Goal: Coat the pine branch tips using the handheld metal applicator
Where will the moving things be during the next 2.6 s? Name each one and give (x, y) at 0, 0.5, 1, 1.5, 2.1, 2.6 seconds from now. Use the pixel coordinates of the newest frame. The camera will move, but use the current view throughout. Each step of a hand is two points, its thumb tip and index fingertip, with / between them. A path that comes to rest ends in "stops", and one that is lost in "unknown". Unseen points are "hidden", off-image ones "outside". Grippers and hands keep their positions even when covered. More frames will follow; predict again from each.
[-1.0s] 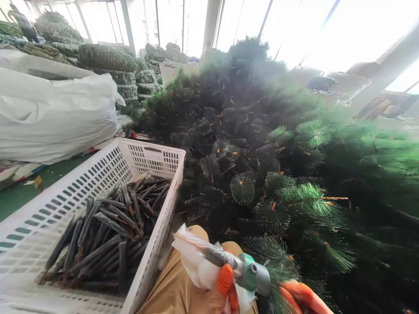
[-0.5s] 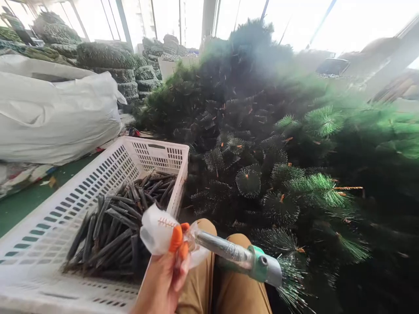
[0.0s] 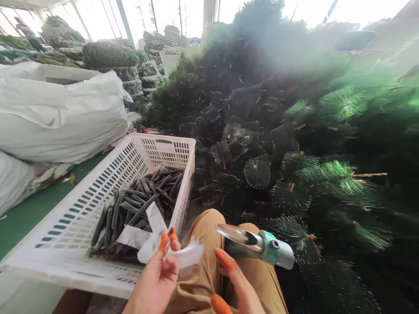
bunch of translucent white plastic sleeves: (159, 244) (193, 264) (185, 255) (191, 255) (196, 262) (199, 254)
left hand: (169, 245)/(169, 233) (190, 257)/(190, 235) (190, 243)/(192, 231) (199, 239)/(204, 240) (208, 245)/(208, 240) (199, 242)/(205, 236)
right hand: (219, 292)/(219, 253) (215, 263)/(213, 244) (198, 277)/(198, 263) (227, 287)/(224, 261) (203, 284)/(218, 271) (210, 290)/(213, 286)

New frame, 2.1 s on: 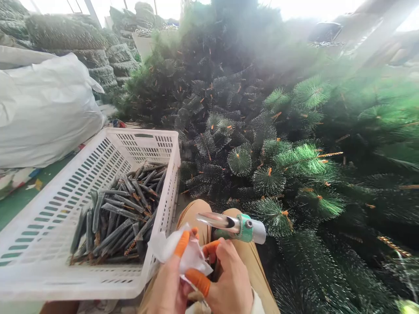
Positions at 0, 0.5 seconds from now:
bunch of translucent white plastic sleeves: (180, 253) (183, 245)
left hand: (191, 234)/(192, 231) (182, 234)/(188, 227)
right hand: (187, 271)/(202, 257) (194, 275)/(198, 271)

